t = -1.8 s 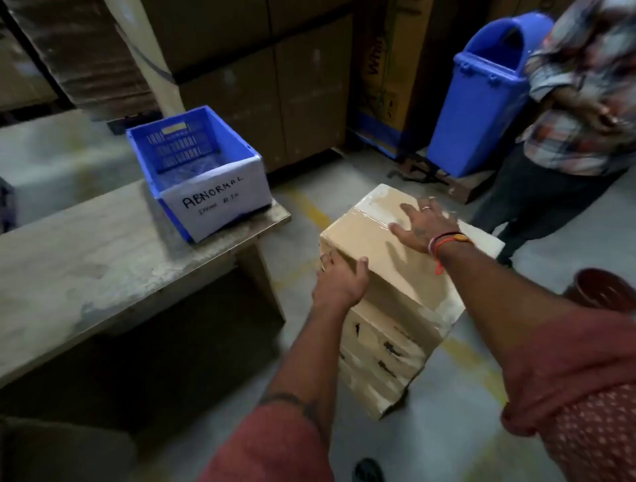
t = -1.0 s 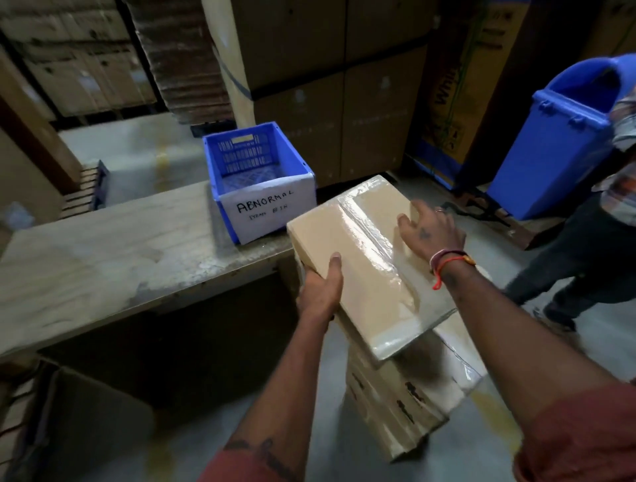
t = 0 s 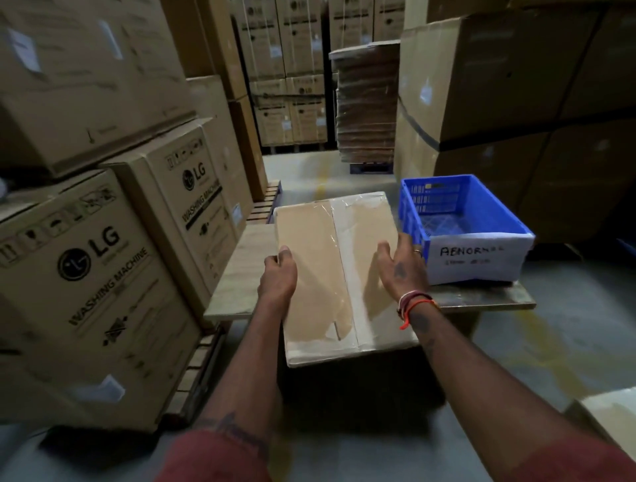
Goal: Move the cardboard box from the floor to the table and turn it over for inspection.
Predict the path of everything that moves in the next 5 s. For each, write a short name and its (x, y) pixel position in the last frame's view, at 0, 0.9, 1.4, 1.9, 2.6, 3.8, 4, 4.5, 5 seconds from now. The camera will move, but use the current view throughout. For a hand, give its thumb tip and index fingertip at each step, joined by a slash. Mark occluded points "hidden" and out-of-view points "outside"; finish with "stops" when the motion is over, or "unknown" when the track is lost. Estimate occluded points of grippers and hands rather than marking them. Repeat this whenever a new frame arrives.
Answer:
torn PICO cardboard box with white labels: (341, 278) (322, 231) (315, 217) (311, 217) (311, 207) (314, 205) (313, 203) (312, 226) (311, 240)
left hand: (280, 244)/(277, 256) (289, 216)/(290, 223) (281, 223)/(289, 219) (272, 210)/(279, 220) (286, 204)/(286, 201) (310, 201)/(304, 189) (312, 206)/(303, 190) (287, 216)/(279, 214) (288, 264)/(280, 246)
right hand: (382, 239)/(392, 236) (347, 215)/(359, 214) (345, 218)/(348, 219) (359, 203)/(347, 213) (338, 193)/(342, 188) (315, 202)/(318, 192) (320, 198)/(337, 180) (322, 238)/(347, 213) (330, 242)/(335, 237)

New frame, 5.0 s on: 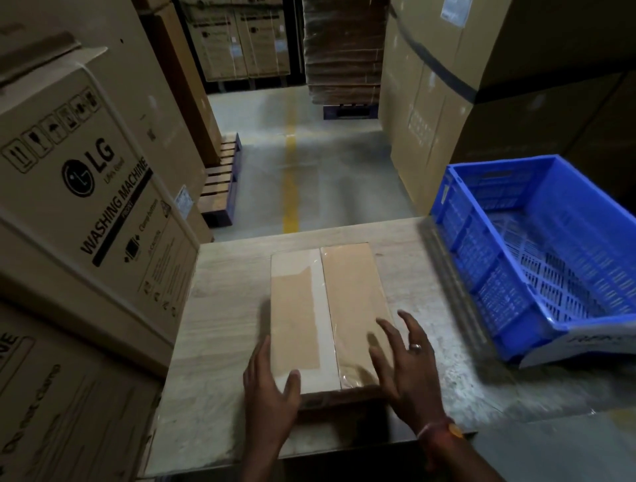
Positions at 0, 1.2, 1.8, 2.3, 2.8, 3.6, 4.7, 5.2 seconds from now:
torn PICO cardboard box with white labels: (331, 323) (334, 332) (334, 332) (331, 301) (335, 303) (334, 310) (331, 324) (330, 324)
left hand: (292, 376)/(271, 339) (326, 331)/(310, 299) (322, 311)/(305, 281) (284, 245)/(257, 237) (268, 305)/(258, 298) (318, 284)/(323, 247) (288, 410)/(269, 383) (269, 389)/(282, 380)
right hand: (376, 347)/(380, 322) (333, 307)/(340, 278) (337, 303)/(343, 277) (347, 244)/(384, 216) (401, 298)/(405, 297) (328, 283)/(332, 242) (381, 374)/(389, 357) (378, 359)/(383, 336)

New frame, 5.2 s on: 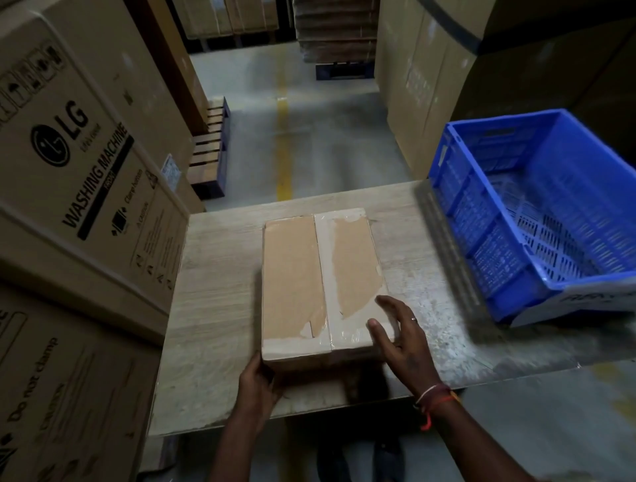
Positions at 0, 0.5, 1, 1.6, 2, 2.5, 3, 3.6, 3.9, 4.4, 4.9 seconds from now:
torn PICO cardboard box with white labels: (323, 290) (315, 281) (316, 278) (316, 278) (316, 278) (317, 287) (311, 222) (320, 260) stops
left hand: (264, 354)/(277, 345) (305, 315)/(265, 292) (307, 304)/(275, 266) (301, 258)/(285, 227) (299, 230)/(291, 201) (292, 243)/(258, 236) (300, 276)/(251, 232) (290, 247)/(277, 207) (313, 250)/(299, 212) (302, 218)/(296, 186) (303, 198)/(292, 173)
right hand: (372, 323)/(377, 300) (365, 306)/(358, 290) (325, 299)/(335, 265) (314, 253)/(320, 221) (308, 227)/(309, 201) (314, 239)/(343, 203) (334, 251)/(374, 209) (330, 241)/(339, 197) (336, 244)/(342, 205) (323, 217)/(329, 184) (318, 199)/(322, 172)

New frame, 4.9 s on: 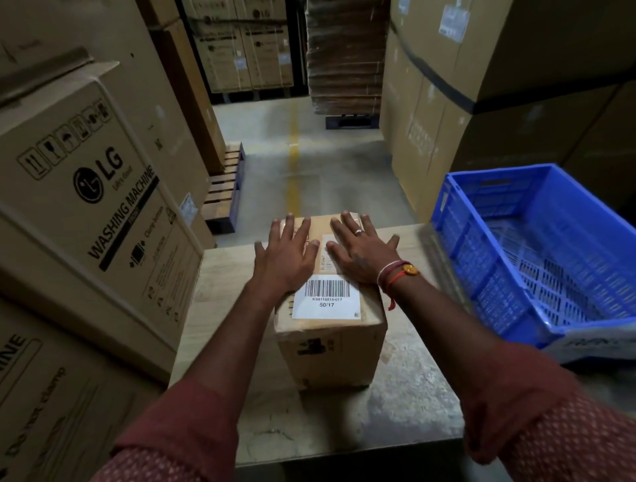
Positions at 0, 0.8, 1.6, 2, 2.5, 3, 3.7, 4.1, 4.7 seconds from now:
torn PICO cardboard box with white labels: (328, 298) (336, 281) (338, 303) (338, 303) (338, 303) (335, 313) (379, 308) (373, 315) (356, 315)
left hand: (315, 240)/(306, 217) (322, 311)/(303, 273) (327, 317)/(319, 289) (320, 299)/(317, 281) (317, 264)/(311, 255) (311, 274)/(289, 257) (324, 314)/(299, 280) (327, 336)/(310, 310) (319, 389)/(312, 345)
right hand: (329, 241)/(333, 217) (341, 309)/(362, 263) (360, 303)/(352, 287) (346, 287)/(339, 264) (329, 264)/(335, 242) (336, 270)/(347, 243) (399, 291)/(418, 245) (406, 319)/(415, 282) (409, 365)/(411, 326)

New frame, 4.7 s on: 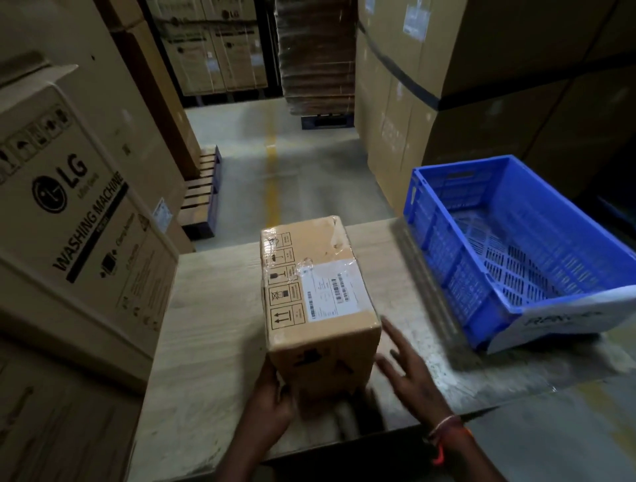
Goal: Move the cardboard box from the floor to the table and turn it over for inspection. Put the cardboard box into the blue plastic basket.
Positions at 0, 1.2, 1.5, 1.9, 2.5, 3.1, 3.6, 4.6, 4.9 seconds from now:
torn PICO cardboard box with white labels: (318, 306) (327, 285) (417, 161) (571, 91) (483, 191) (469, 194) (464, 200) stops
left hand: (293, 384)/(285, 341) (276, 300)/(281, 281) (371, 185)/(361, 162) (549, 92)/(505, 85) (471, 196)/(458, 186) (506, 313)/(480, 280) (447, 228)/(413, 200) (552, 312)/(504, 322) (519, 290)/(507, 299)
right hand: (379, 353)/(379, 315) (379, 287)/(373, 261) (492, 179)/(480, 160) outside (547, 167)/(528, 163) (545, 171)/(528, 166) (503, 197)/(512, 172) (482, 199)/(484, 176) (545, 245)/(545, 218)

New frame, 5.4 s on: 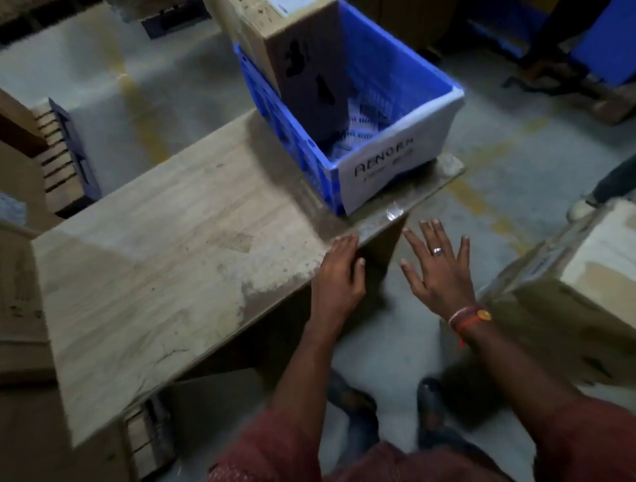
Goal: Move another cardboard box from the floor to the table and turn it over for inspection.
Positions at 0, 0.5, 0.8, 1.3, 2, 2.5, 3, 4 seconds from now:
cardboard box with wide pale tape: (586, 288) (586, 288) (586, 288) (586, 284) (505, 30) (138, 92) (120, 153) (155, 212)
left hand: (360, 261)/(354, 235) (510, 285)/(502, 253) (627, 274)/(600, 240) (616, 265)/(578, 246) (537, 25)/(444, 21) outside outside (75, 244)/(73, 248)
right hand: (406, 260)/(410, 230) (547, 279)/(559, 252) outside outside outside (227, 32)/outside (151, 131)/(166, 54) (165, 169)/(185, 143)

